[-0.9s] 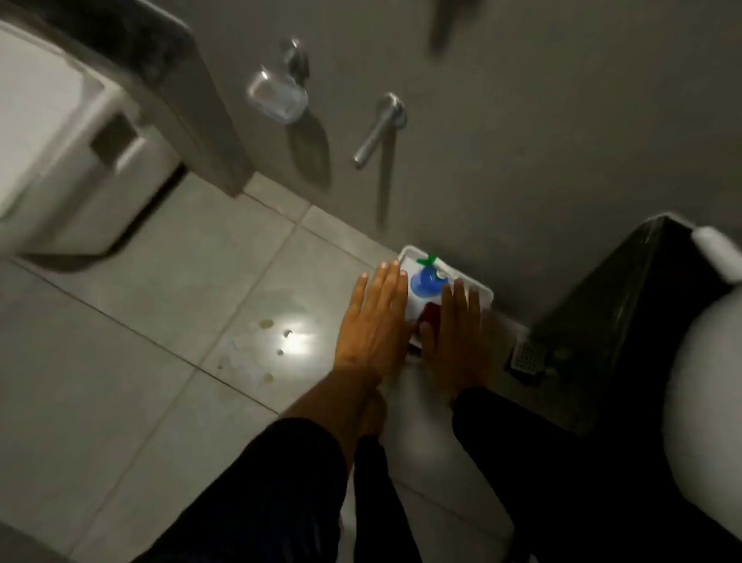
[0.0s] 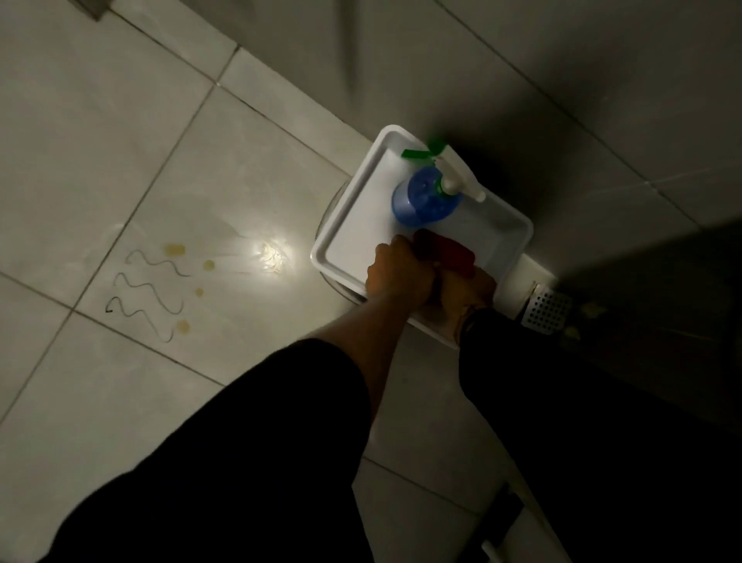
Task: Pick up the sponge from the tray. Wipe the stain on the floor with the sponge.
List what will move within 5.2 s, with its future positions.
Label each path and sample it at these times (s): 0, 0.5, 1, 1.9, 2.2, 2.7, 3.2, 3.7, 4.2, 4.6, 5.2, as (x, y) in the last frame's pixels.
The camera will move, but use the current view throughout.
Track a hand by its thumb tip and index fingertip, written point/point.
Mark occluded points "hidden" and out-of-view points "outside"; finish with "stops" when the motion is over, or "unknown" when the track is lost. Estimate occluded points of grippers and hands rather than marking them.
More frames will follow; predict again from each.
red sponge: (444, 258) (217, 349) (103, 275) (207, 291) (206, 296) (126, 245) (139, 310) (76, 292) (110, 305) (126, 285) (170, 331)
left hand: (428, 260)/(410, 253) (174, 349)/(184, 335) (125, 366)/(91, 361) (132, 371)/(96, 362) stops
right hand: (430, 274)/(427, 257) (183, 347)/(179, 352) (111, 296)/(96, 267) (195, 303)/(187, 284) (190, 302)/(184, 273) (124, 261)/(115, 230) (129, 330)/(113, 304) (79, 308)/(59, 286) (113, 316)/(97, 301) (131, 309)/(119, 288) (172, 354)/(158, 334)

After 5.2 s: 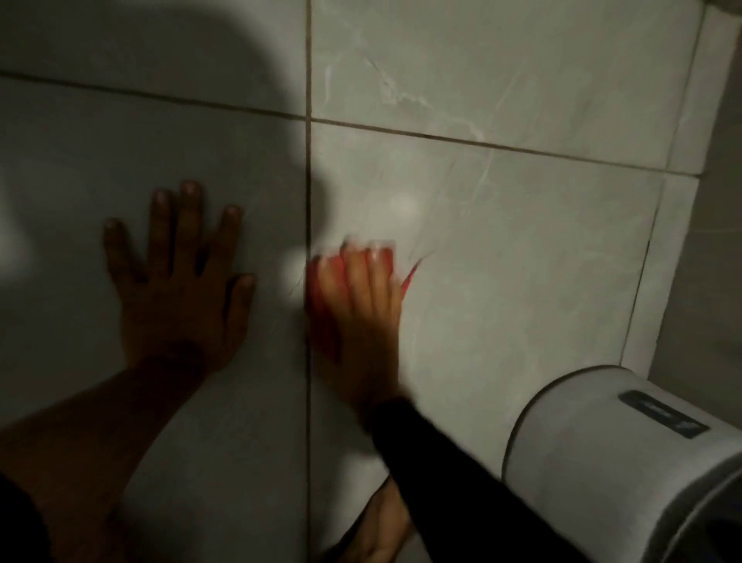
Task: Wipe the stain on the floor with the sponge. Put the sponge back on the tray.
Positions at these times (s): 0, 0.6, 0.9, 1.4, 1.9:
red sponge: (345, 290) (354, 219) (460, 218) (433, 501) outside
left hand: (241, 274)/(222, 205) (240, 273)/(220, 205) (242, 272)/(223, 206) (375, 364)/(324, 344) outside
right hand: (327, 329)/(338, 281) (327, 254)/(350, 205) (432, 225)/(472, 198) (446, 495)/(440, 464) outside

